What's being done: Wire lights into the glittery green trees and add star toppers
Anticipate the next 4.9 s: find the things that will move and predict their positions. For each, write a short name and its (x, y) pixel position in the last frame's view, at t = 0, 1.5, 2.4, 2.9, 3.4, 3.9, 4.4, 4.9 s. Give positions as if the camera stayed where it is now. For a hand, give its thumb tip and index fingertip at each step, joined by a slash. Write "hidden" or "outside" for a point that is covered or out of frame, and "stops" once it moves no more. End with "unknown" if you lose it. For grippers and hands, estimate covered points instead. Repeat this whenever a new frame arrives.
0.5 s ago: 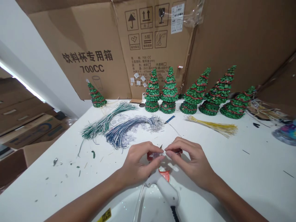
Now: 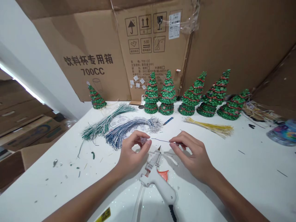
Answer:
left hand: (150, 140)/(150, 140) (153, 142)/(152, 144) (152, 141)/(155, 139) (151, 139)/(153, 141) (152, 141)/(154, 142) (154, 144)/(153, 147) (153, 143)/(153, 144) (153, 144)/(153, 143)

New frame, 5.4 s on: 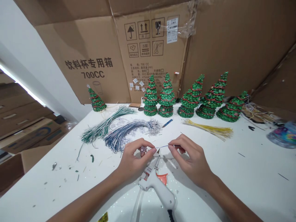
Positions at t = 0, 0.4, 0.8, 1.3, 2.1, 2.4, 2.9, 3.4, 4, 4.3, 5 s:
blue and white light wire: (163, 146) (164, 146) (164, 146) (164, 146) (162, 143) (161, 141) stops
left hand: (154, 148)/(154, 151) (154, 148)/(154, 152) (154, 149)/(154, 151) (154, 149)/(154, 153) (149, 143)/(149, 148) (148, 141)/(146, 146) (147, 140)/(145, 145) (147, 141)/(148, 142) (149, 143)/(149, 146) stops

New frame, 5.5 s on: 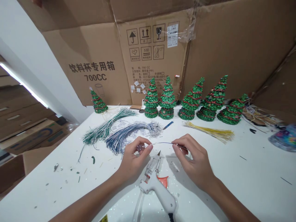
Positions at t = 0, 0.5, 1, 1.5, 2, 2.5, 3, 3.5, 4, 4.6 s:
blue and white light wire: (163, 142) (163, 143) (163, 143) (163, 143) (163, 143) (163, 143) (164, 143) (164, 143) (163, 142) (163, 134)
left hand: (151, 145)/(150, 149) (151, 145)/(150, 149) (151, 145)/(151, 149) (151, 146)/(150, 149) (152, 146)/(151, 149) (151, 146)/(150, 149) (150, 145)/(150, 148) (147, 145)/(149, 146) (145, 143)/(146, 144) (142, 133)/(140, 136)
right hand: (176, 145)/(173, 147) (176, 145)/(172, 147) (177, 145)/(173, 147) (177, 146)/(173, 147) (176, 146)/(173, 147) (176, 145)/(173, 147) (175, 145)/(172, 147) (175, 144)/(173, 140) (180, 143)/(175, 141) (182, 137)/(180, 141)

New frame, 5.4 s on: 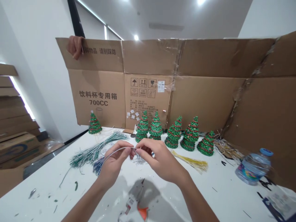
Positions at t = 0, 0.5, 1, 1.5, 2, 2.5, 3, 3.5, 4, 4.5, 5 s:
blue and white light wire: (127, 147) (117, 145) (121, 150) (125, 150) (124, 151) (123, 150) (125, 151) (139, 131) (157, 127) stops
glittery green Christmas tree: (207, 145) (207, 145) (207, 143) (219, 136) (187, 144) (176, 162) (164, 182) stops
left hand: (130, 148)/(131, 148) (119, 141)/(117, 145) (127, 146)/(125, 151) (129, 148)/(133, 152) (130, 148)/(133, 153) (130, 148)/(132, 152) (132, 149)/(134, 153) (151, 135)/(153, 142) (169, 133)/(170, 140) (169, 137)/(167, 138) (170, 135)/(166, 135)
right hand: (137, 149)/(135, 157) (193, 122)/(195, 120) (206, 138)/(212, 137) (214, 134)/(230, 131) (189, 145)/(186, 132) unknown

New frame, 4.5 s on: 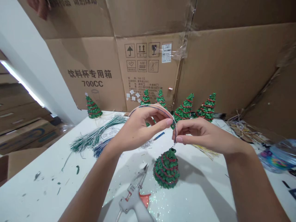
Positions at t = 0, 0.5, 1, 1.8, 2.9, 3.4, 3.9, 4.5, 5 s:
blue and white light wire: (160, 108) (157, 106) (157, 103) (160, 104) (165, 98) (163, 107) (161, 109) stops
left hand: (176, 122)/(172, 124) (177, 120)/(171, 120) (179, 114)/(170, 114) (180, 113)/(169, 110) (182, 135)/(168, 108) (180, 124)/(168, 111) (183, 126)/(172, 120) (187, 128)/(172, 128) (188, 129)/(173, 134)
right hand: (173, 144)/(176, 144) (171, 144)/(172, 146) (171, 146)/(173, 144) (173, 147)/(176, 142) (174, 129)/(177, 129) (174, 144)/(179, 141) (171, 147)/(175, 148) (179, 149)/(177, 153) (177, 148)/(176, 153)

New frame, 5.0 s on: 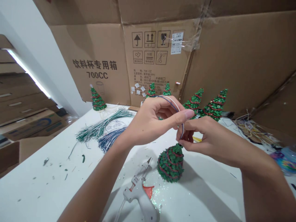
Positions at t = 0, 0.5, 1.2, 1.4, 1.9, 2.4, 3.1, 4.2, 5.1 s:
right hand: (185, 143)/(185, 147) (188, 147)/(188, 151) (187, 145)/(187, 148) (188, 145)/(186, 147) (186, 147)/(187, 150) (183, 144)/(186, 149) (178, 144)/(182, 148) stops

